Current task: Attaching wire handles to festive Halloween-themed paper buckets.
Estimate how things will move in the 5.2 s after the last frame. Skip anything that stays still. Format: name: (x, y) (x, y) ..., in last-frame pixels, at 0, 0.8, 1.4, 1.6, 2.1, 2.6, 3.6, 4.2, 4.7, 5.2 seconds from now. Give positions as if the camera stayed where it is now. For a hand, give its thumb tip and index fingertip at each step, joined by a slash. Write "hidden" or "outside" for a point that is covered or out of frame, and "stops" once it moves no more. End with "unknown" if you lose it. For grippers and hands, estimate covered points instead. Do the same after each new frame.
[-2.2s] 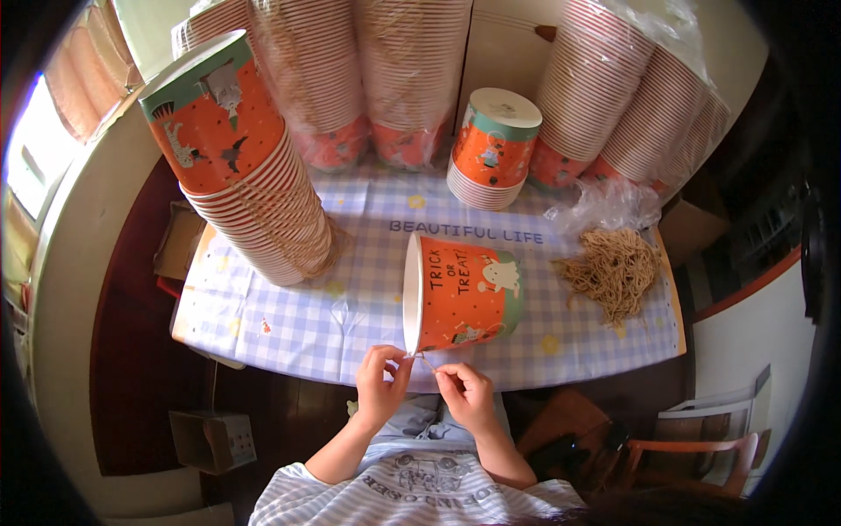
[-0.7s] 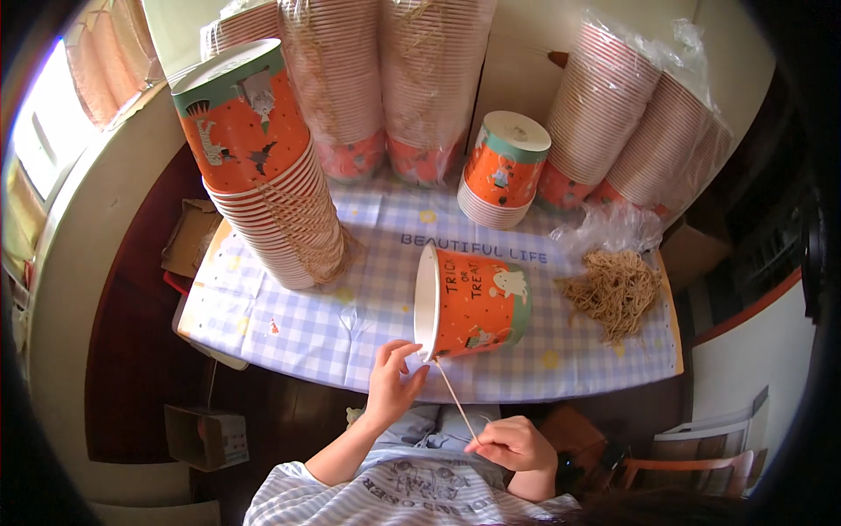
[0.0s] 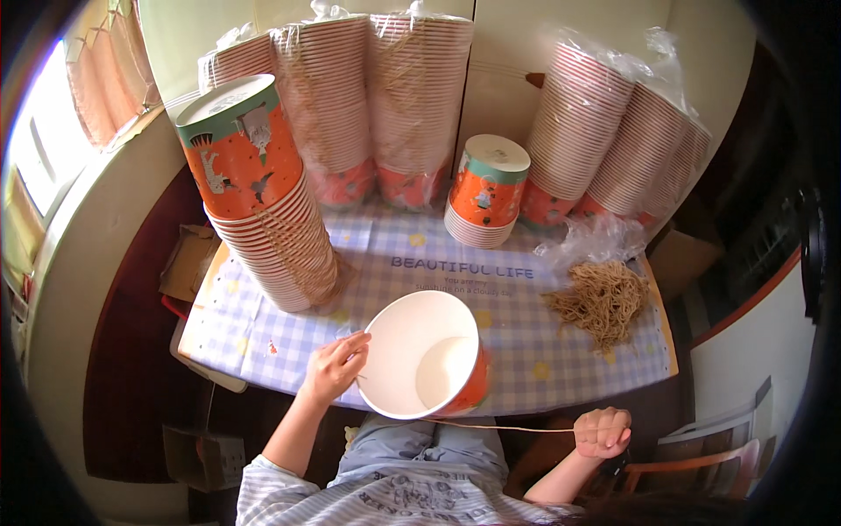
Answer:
orange Halloween paper bucket: (427, 356) (412, 339) (424, 335) (424, 335) (424, 335) (418, 335) (392, 364) (390, 370) stops
piece of brown twine: (506, 427) (374, 395) (381, 410) (383, 419) (448, 374) (454, 351) (423, 403) (420, 413) (419, 418) (421, 411)
left hand: (362, 352)/(361, 353) (345, 346)/(348, 331) (402, 460)/(412, 457) (403, 470)/(420, 466) (345, 308)/(381, 321) (432, 392)/(434, 385) (394, 431)/(397, 429) (395, 437)/(402, 433) (401, 442)/(410, 436) (411, 443)/(418, 437)
right hand: (631, 431)/(609, 444) (473, 438)/(474, 430) (428, 407)/(428, 387) (414, 470)/(417, 427) (508, 396)/(504, 392) (537, 284)/(521, 306) (493, 385)/(471, 408) (478, 394)/(460, 414) (476, 397)/(460, 409) (491, 401)/(463, 414)

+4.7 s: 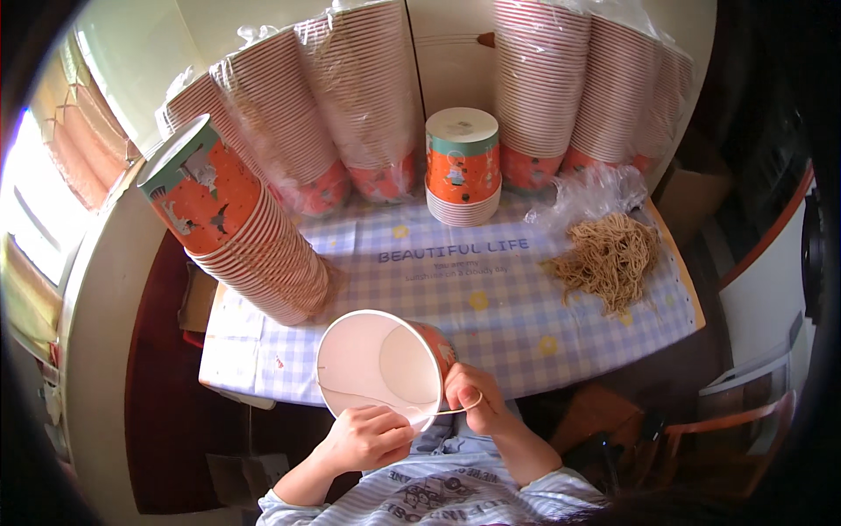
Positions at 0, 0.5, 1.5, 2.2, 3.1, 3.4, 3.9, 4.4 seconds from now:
orange Halloween paper bucket: (386, 370) (392, 371) (397, 349) (399, 348) (383, 350) (393, 351) (392, 350) (464, 309)
piece of brown twine: (413, 416) (416, 408) (381, 376) (364, 360) (410, 365) (417, 363) (421, 366) (428, 342)
left hand: (404, 439)/(410, 434) (414, 440)/(419, 434) (451, 376)/(449, 367) (437, 369)/(438, 363) (444, 340)/(445, 347) (444, 339)/(445, 339) (420, 413)/(418, 393) (396, 340)/(408, 336)
right hand: (462, 391)/(453, 403) (482, 392)/(460, 407) (477, 374)/(457, 390) (468, 378)/(457, 386) (460, 375)/(464, 372) (455, 363)/(452, 358) (448, 362)/(442, 354) (434, 373)/(431, 366)

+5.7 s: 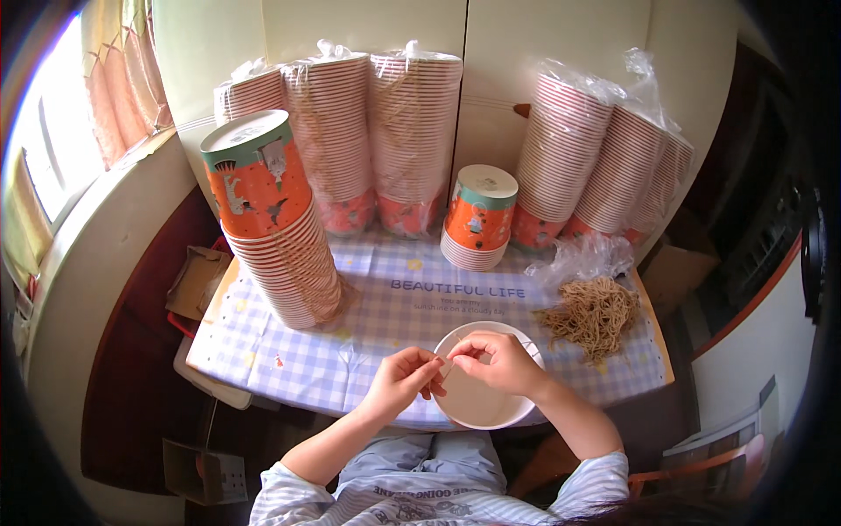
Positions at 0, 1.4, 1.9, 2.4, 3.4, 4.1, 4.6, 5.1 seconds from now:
left hand: (436, 362)/(444, 364) (423, 347)/(415, 337) (436, 358)/(435, 353) (437, 365)/(432, 365) (435, 370)/(429, 361) (433, 372)/(431, 365) (438, 362)/(438, 356) (437, 354)/(436, 350)
right hand: (457, 365)/(451, 360) (446, 363)/(446, 358) (445, 363)/(443, 355) (447, 364)/(446, 359) (440, 372)/(444, 361) (446, 367)/(450, 362) stops

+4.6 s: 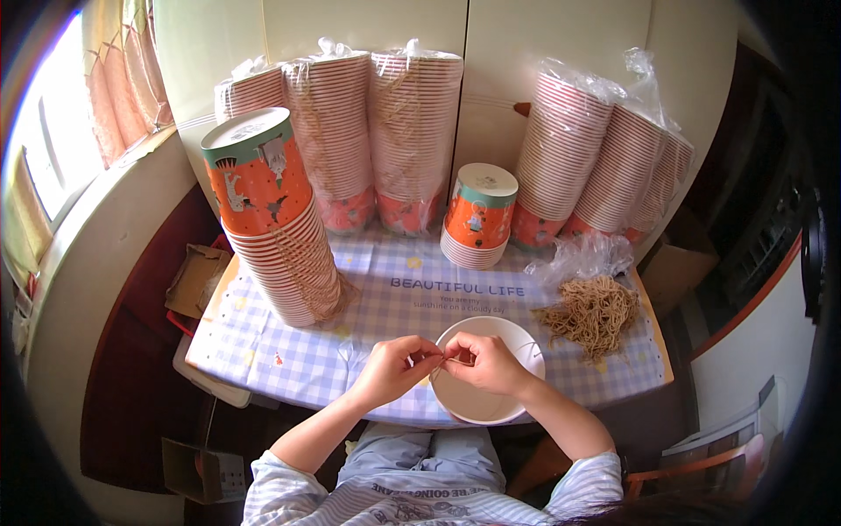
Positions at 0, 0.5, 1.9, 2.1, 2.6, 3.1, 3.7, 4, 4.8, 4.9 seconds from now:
left hand: (437, 360)/(437, 354) (436, 352)/(435, 347) (426, 356)/(426, 358) (412, 350)/(410, 353) (435, 373)/(432, 365) (443, 366)/(440, 361) (435, 355)/(438, 354) stops
right hand: (442, 364)/(443, 358) (440, 361)/(443, 353) (447, 363)/(447, 360) (447, 362)/(449, 360) (448, 357)/(448, 355) stops

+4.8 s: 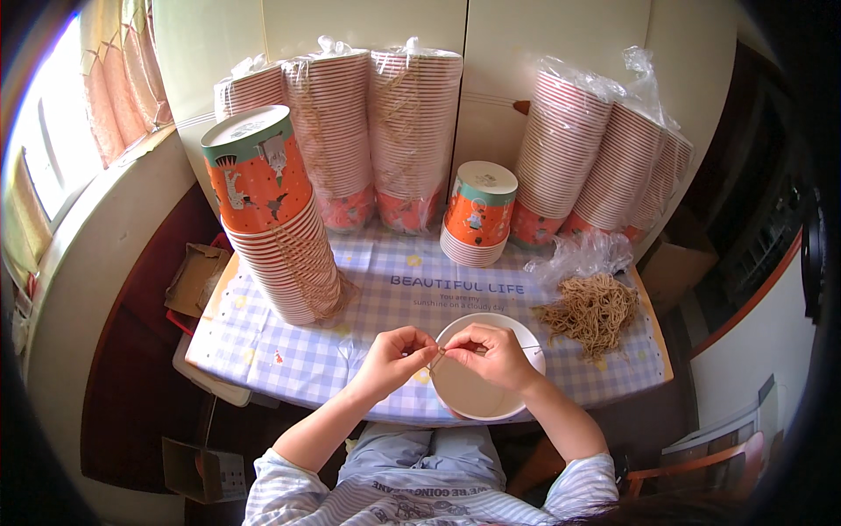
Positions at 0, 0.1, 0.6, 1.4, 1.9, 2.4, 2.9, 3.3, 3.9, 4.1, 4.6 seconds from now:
piece of brown twine: (442, 352) (442, 352) (438, 353) (441, 351) (440, 354) (438, 357) (440, 354) (448, 356) (453, 353) (455, 364) (500, 385)
left hand: (434, 349)/(435, 351) (434, 349)/(434, 350) (425, 343)/(425, 343) (435, 353)/(432, 350) (430, 346)/(430, 342) (429, 347)/(426, 347) (429, 352)/(429, 345) (441, 362)/(439, 354) (426, 360)/(424, 357) (424, 364)/(421, 361) (422, 402)/(417, 397)
right hand: (451, 351)/(448, 346) (451, 351)/(448, 345) (448, 353)/(445, 348) (449, 351)/(444, 346) (447, 354)/(444, 351) (448, 356)/(451, 353) (451, 354)/(451, 352) (453, 353)/(454, 335) (473, 349)/(482, 332) (470, 370)/(476, 354) (452, 410)/(451, 400)

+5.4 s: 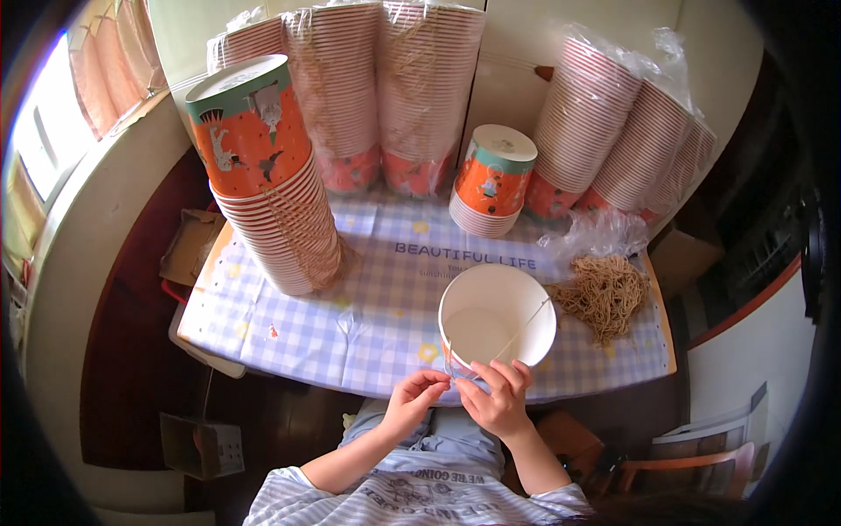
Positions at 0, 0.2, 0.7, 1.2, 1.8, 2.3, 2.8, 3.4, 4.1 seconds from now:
orange Halloween paper bucket: (497, 323) (496, 324) (496, 323) (493, 318) (486, 310) (485, 310) (487, 312) (493, 314) (426, 334)
piece of brown twine: (495, 359) (495, 360) (498, 360) (508, 364) (504, 365) (501, 368) (488, 372) (514, 371) (415, 336)
left hand: (439, 386)/(442, 378) (448, 386)/(454, 377) (450, 381)/(450, 378) (431, 354)/(434, 356) (450, 372)/(453, 370) (445, 369)/(448, 368) (445, 346)/(445, 350) (440, 340)/(438, 322) (377, 327)/(378, 314)
right hand: (466, 387)/(462, 384) (468, 389)/(463, 384) (466, 387)/(466, 386) (496, 375)/(490, 378) (456, 391)/(463, 380) (455, 385)/(457, 383) (446, 395)/(446, 393) (471, 395)/(477, 395) (464, 403)/(478, 358)

